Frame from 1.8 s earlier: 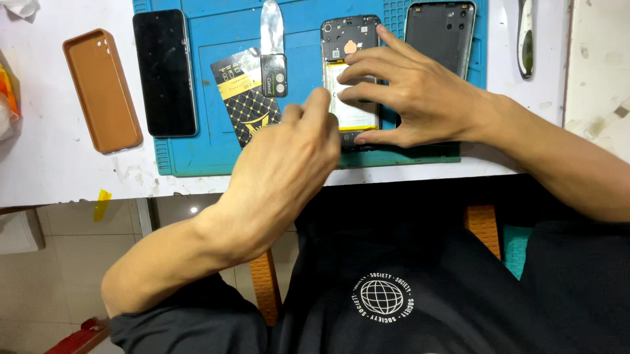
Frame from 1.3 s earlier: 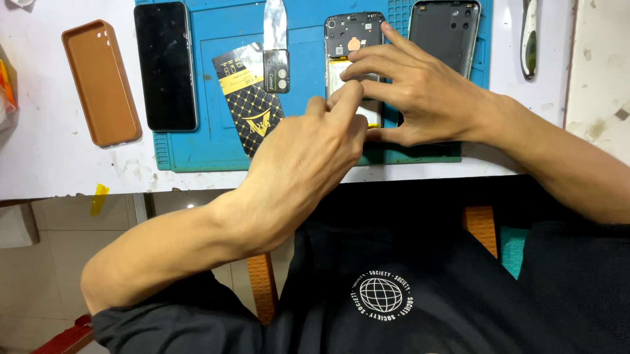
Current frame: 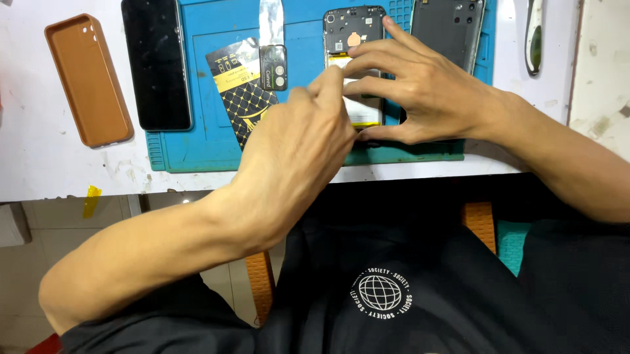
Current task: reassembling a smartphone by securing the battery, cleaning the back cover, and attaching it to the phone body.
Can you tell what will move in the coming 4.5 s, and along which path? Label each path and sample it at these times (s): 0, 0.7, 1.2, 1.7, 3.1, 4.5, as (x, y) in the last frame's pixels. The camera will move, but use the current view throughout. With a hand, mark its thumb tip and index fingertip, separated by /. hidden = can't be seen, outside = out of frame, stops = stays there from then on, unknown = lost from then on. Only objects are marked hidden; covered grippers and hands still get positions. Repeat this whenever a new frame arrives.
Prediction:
left hand: (314, 118)/(316, 117) (338, 127)/(344, 129) (331, 123)/(332, 123) (329, 119)/(331, 129) (324, 105)/(312, 93) (331, 102)/(316, 92)
right hand: (360, 139)/(343, 92) (379, 122)/(351, 85) (371, 124)/(351, 85) (372, 125)/(346, 87) (362, 107)/(361, 93) (374, 75)/(373, 70)

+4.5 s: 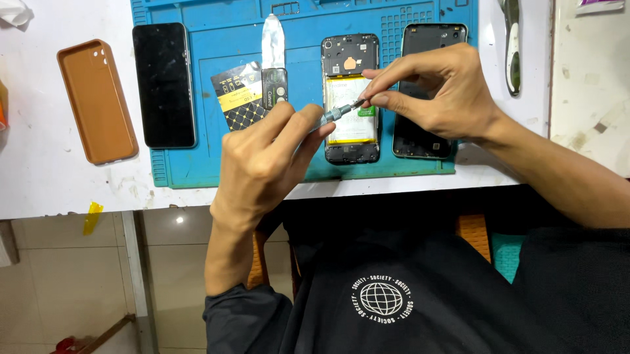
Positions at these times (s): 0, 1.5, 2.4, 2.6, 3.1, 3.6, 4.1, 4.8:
small silver precision screwdriver: (329, 116) (307, 160) (319, 157) (321, 156) (327, 159) (331, 160) (332, 162) (342, 158)
left hand: (330, 123)/(316, 114) (309, 165)/(281, 176) (311, 157)/(292, 171) (318, 158)/(294, 171) (332, 159)/(304, 168) (338, 161)/(313, 164) (337, 163)/(318, 164) (347, 162)/(325, 166)
right hand: (369, 98)/(367, 94) (352, 160)/(334, 157) (350, 160)/(336, 156) (352, 161)/(336, 155) (352, 161)/(354, 147) (355, 159)/(358, 153) stops

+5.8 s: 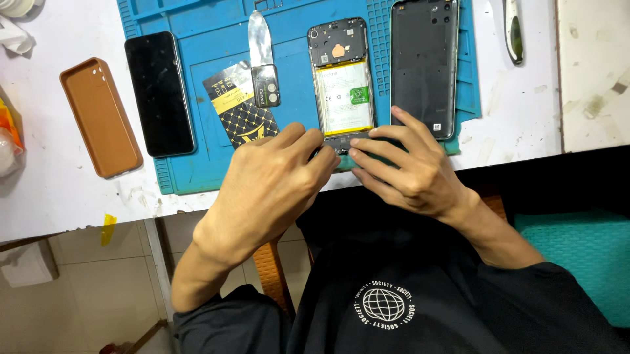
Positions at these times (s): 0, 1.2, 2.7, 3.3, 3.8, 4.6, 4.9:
left hand: (334, 154)/(311, 166) (344, 160)/(354, 150) (327, 149)/(324, 174) (336, 159)/(324, 150) (331, 158)/(321, 149) (337, 158)/(332, 145) (340, 158)/(332, 143)
right hand: (352, 167)/(354, 152) (368, 168)/(375, 169) (368, 163)/(360, 156) (364, 156)/(366, 149) (357, 155)/(357, 150) (365, 152)/(370, 150) (371, 150)/(375, 148)

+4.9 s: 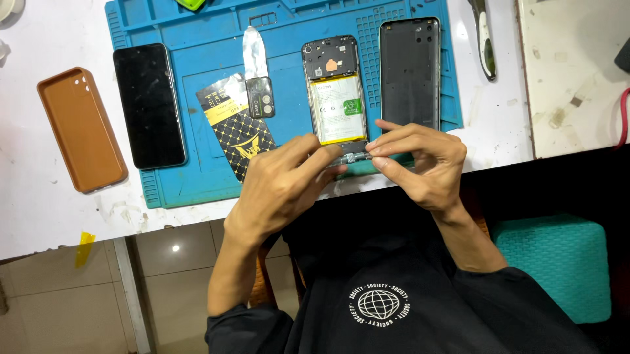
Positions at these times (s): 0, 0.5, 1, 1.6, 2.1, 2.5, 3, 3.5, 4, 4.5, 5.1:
small silver precision screwdriver: (344, 159) (350, 163) (349, 160) (348, 162) (344, 157) (357, 153) hidden hidden hidden hidden hidden
left hand: (343, 165)/(335, 150) (350, 166)/(344, 161) (348, 164)/(345, 158) (348, 167)/(345, 161) (346, 162)/(321, 169) (342, 154)/(333, 163) (337, 160)/(343, 166) (354, 148)/(353, 170) (360, 146)/(364, 165) (359, 150)/(367, 163) (349, 151)/(346, 158)
right hand: (372, 157)/(376, 155) (390, 156)/(393, 149) (391, 152)/(398, 147) (385, 152)/(390, 145) (374, 157)/(380, 133) (379, 156)/(379, 148) (382, 153)/(380, 149) (382, 159)/(382, 152) (383, 160)/(387, 154) (381, 161)/(388, 156) (379, 159)/(381, 151)

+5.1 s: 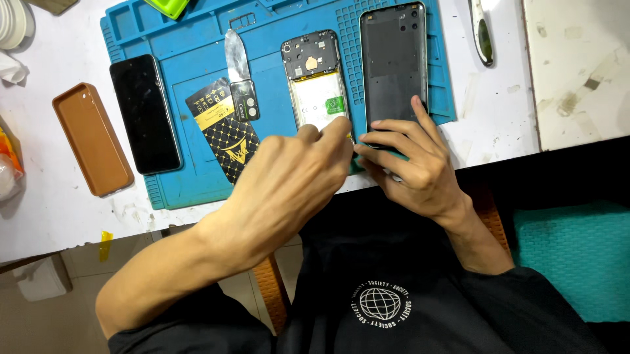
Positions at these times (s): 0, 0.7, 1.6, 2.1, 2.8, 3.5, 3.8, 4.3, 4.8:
small silver precision screwdriver: hidden (324, 161) (322, 167) (327, 166) (339, 150) hidden hidden hidden hidden
left hand: (323, 153)/(319, 161) (324, 159)/(302, 161) (325, 172)/(293, 179) (308, 157)/(306, 171) (335, 144)/(316, 158) (342, 142)/(352, 143) (339, 140)/(354, 144) (351, 136)/(360, 147) (346, 140)/(356, 148)
right hand: (359, 158)/(360, 150) (349, 162)/(351, 154) (350, 161)/(362, 154) (349, 157)/(357, 153) (359, 155)/(361, 156) (375, 157)/(377, 167) stops

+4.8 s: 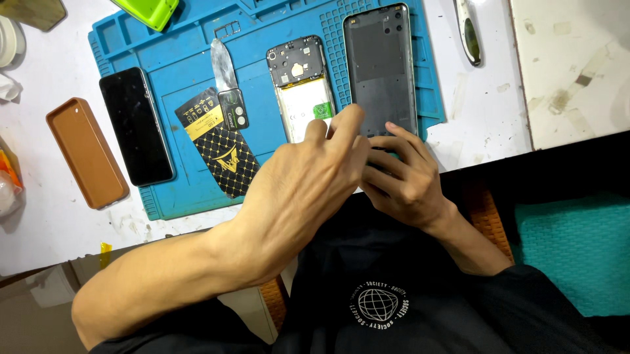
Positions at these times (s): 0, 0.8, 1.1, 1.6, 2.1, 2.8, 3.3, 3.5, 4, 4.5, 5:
small silver precision screwdriver: hidden hidden hidden (288, 160) (302, 182) (298, 189) (303, 189) (305, 188) (307, 182) (320, 163) hidden
left hand: (327, 147)/(338, 156) (330, 144)/(328, 155) (333, 138)/(317, 162) (309, 158)/(292, 157) (282, 169)/(290, 175) (295, 196)/(275, 195) (303, 194)/(282, 192) (295, 185)/(288, 185) (308, 184)/(287, 188) (295, 162)/(304, 173) (311, 154)/(325, 158)
right hand: (358, 162)/(362, 170) (356, 164)/(361, 171) (351, 168)/(350, 161) (344, 164)/(346, 143) (330, 178)/(329, 169) (341, 175)/(344, 170) (342, 174)/(346, 169) (341, 173)/(344, 168) (338, 175)/(338, 160) (354, 155)/(348, 150) (357, 160)/(351, 154)

